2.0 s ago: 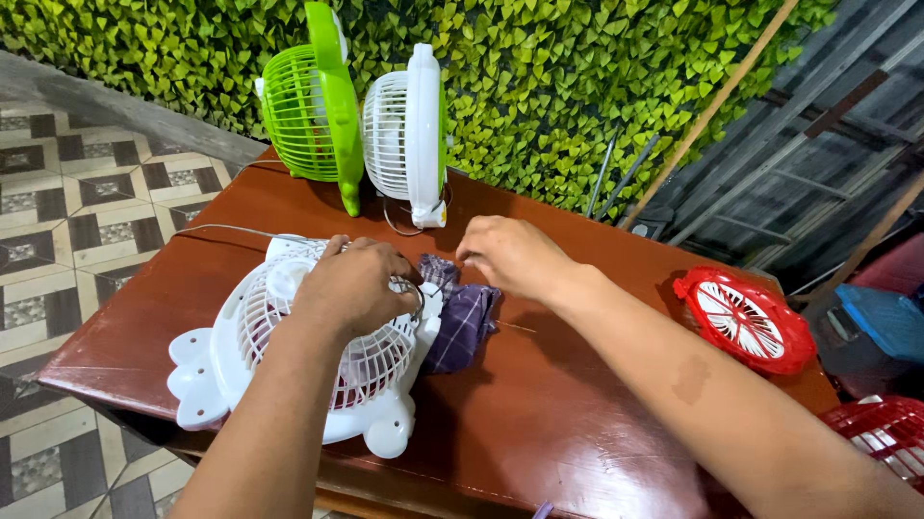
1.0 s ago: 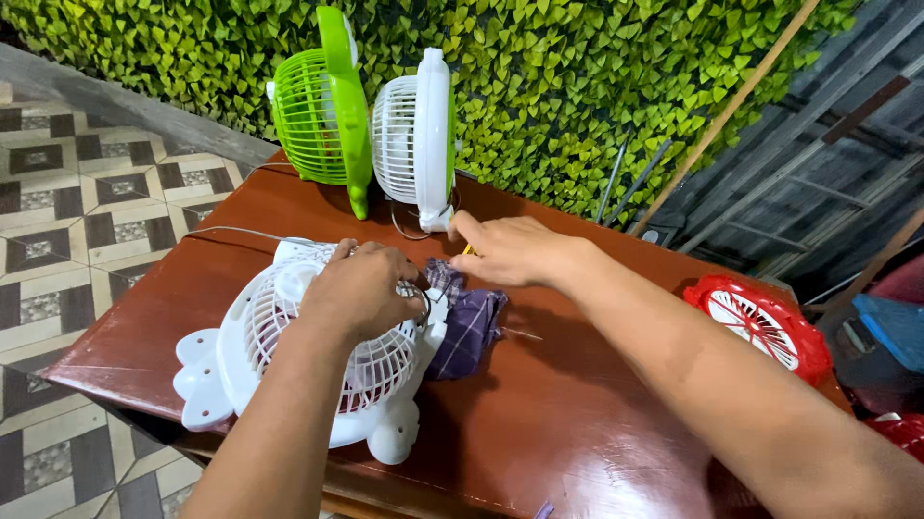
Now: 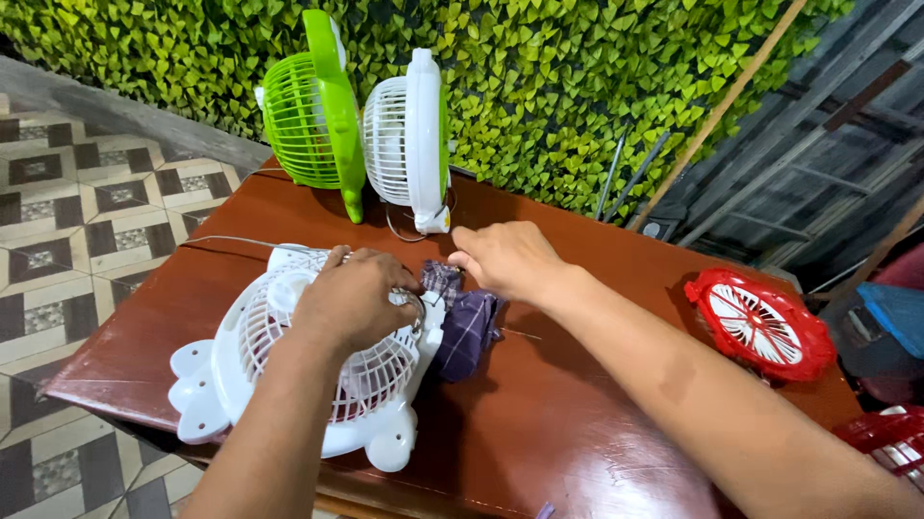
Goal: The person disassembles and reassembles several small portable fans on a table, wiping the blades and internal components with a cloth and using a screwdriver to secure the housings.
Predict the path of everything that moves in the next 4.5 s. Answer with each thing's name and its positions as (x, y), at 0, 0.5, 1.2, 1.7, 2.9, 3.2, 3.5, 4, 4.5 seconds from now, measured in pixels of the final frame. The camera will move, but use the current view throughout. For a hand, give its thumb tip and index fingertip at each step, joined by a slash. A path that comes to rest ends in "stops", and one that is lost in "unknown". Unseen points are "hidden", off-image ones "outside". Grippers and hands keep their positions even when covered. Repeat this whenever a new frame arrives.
white and pink cat-shaped fan: (318, 355) (316, 352) (308, 351) (313, 348) (312, 344) (319, 344) (321, 354) (335, 362) (330, 363)
yellow-handled screwdriver: (455, 268) (455, 266) (455, 269) (459, 266) (455, 260) (505, 301) (498, 394) (480, 436) (442, 448)
left hand: (411, 316)/(410, 295) (411, 314)/(411, 293) (404, 313)/(411, 289) (406, 316)/(412, 293) (405, 314)/(408, 291) (412, 311)/(414, 290) (421, 326)/(424, 299) (426, 335)/(429, 307) (425, 336)/(421, 298)
right hand: (454, 261)/(470, 250) (452, 272)/(462, 252) (449, 261)/(479, 263) (453, 261)/(479, 261) (444, 261)/(466, 255) (502, 310)/(506, 299) (514, 393)/(515, 383) (481, 442)/(479, 431) (452, 448)/(452, 432)

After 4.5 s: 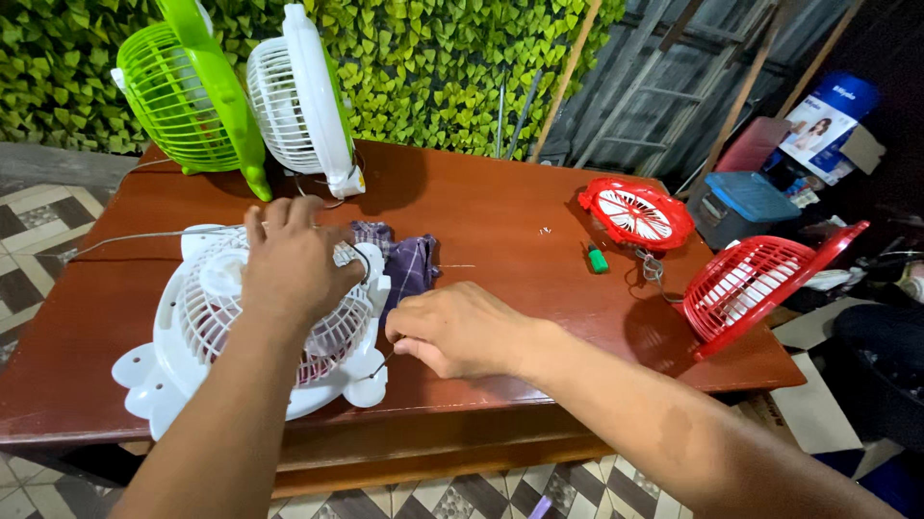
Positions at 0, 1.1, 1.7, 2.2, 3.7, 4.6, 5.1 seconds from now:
yellow-handled screwdriver: (394, 355) (400, 334) (406, 344) (403, 332) (386, 328) (381, 331) (393, 326)
left hand: (356, 272)/(344, 239) (327, 301)/(327, 250) (299, 323)/(316, 258) (281, 319)/(321, 253) (291, 320)/(328, 256) (282, 323)/(321, 259) (279, 324)/(318, 259)
right hand: (403, 352)/(400, 340) (388, 340)/(417, 321) (402, 348)/(428, 328) (412, 335)/(437, 323) (382, 330)/(407, 316) (386, 341)/(404, 315) (397, 332)/(426, 312)

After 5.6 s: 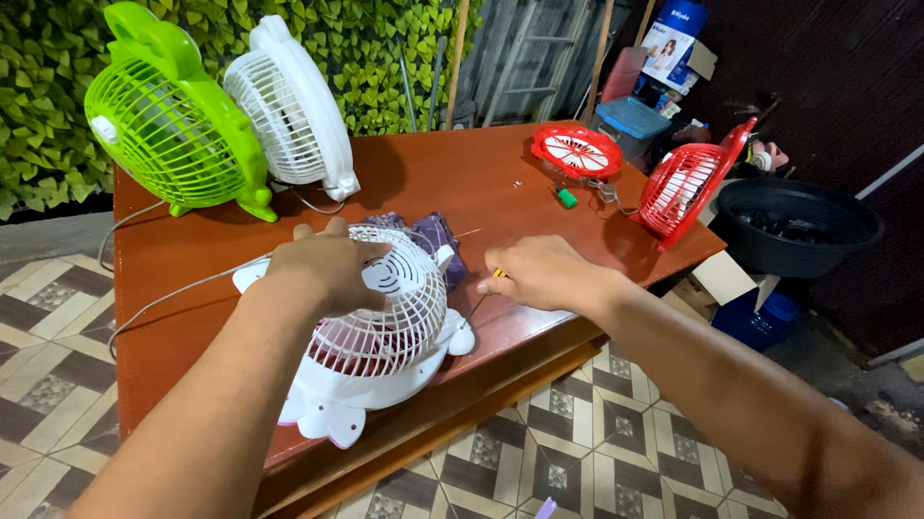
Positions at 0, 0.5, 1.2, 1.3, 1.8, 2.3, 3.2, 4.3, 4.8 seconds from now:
white and pink cat-shaped fan: (364, 320) (364, 321) (378, 312) (377, 309) (357, 291) (272, 239) (305, 241) (378, 260) (297, 194)
yellow-handled screwdriver: (494, 280) (491, 284) (518, 240) (516, 248) (508, 252) stops
left hand: (384, 313)/(386, 250) (387, 315)/(389, 251) (368, 303)/(350, 257) (367, 298)/(346, 255) (340, 262)/(309, 243) (128, 240)/(164, 212) (330, 310)/(282, 267) (172, 336)/(157, 350) (138, 260)/(179, 216)
right hand: (484, 289)/(506, 276) (479, 283)/(497, 278) (533, 244)/(527, 232) (529, 254)/(525, 242) (432, 361)/(379, 332) (345, 215)/(328, 158) (332, 155)/(338, 126) (379, 197)/(371, 162) (420, 152)/(409, 100)

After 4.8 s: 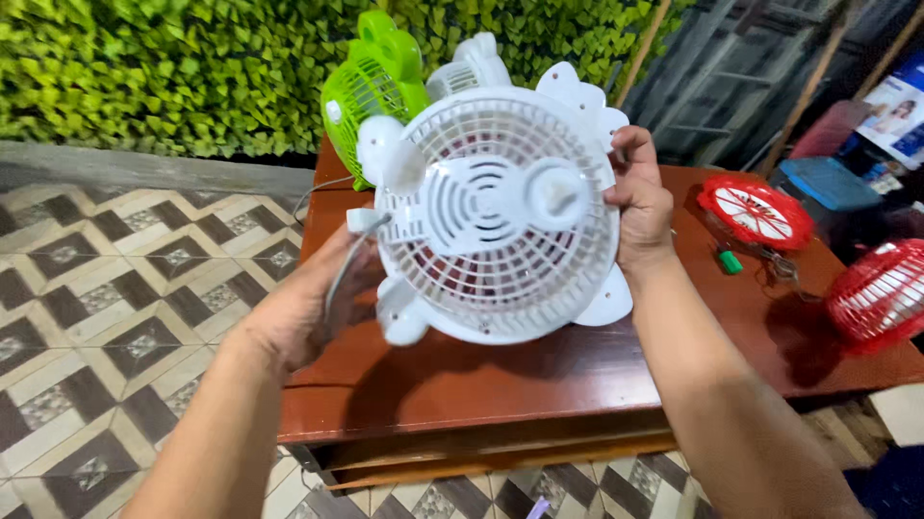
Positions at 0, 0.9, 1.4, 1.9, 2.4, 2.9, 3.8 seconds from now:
white and pink cat-shaped fan: (494, 213) (476, 221) (435, 273) (420, 304) (450, 252) (440, 121) (539, 146)
left hand: (376, 249)/(392, 210) (404, 130)/(485, 154) (493, 275)/(407, 207) (468, 288)/(469, 207) (458, 167)/(423, 136) (419, 53)/(335, 21) (465, 92)/(435, 67)
right hand: (614, 196)/(620, 143) (538, 123)/(564, 35) (530, 123)/(450, 168) (503, 253)/(465, 211) (581, 209)/(539, 198) (500, 311)/(477, 290) (580, 256)/(569, 241)

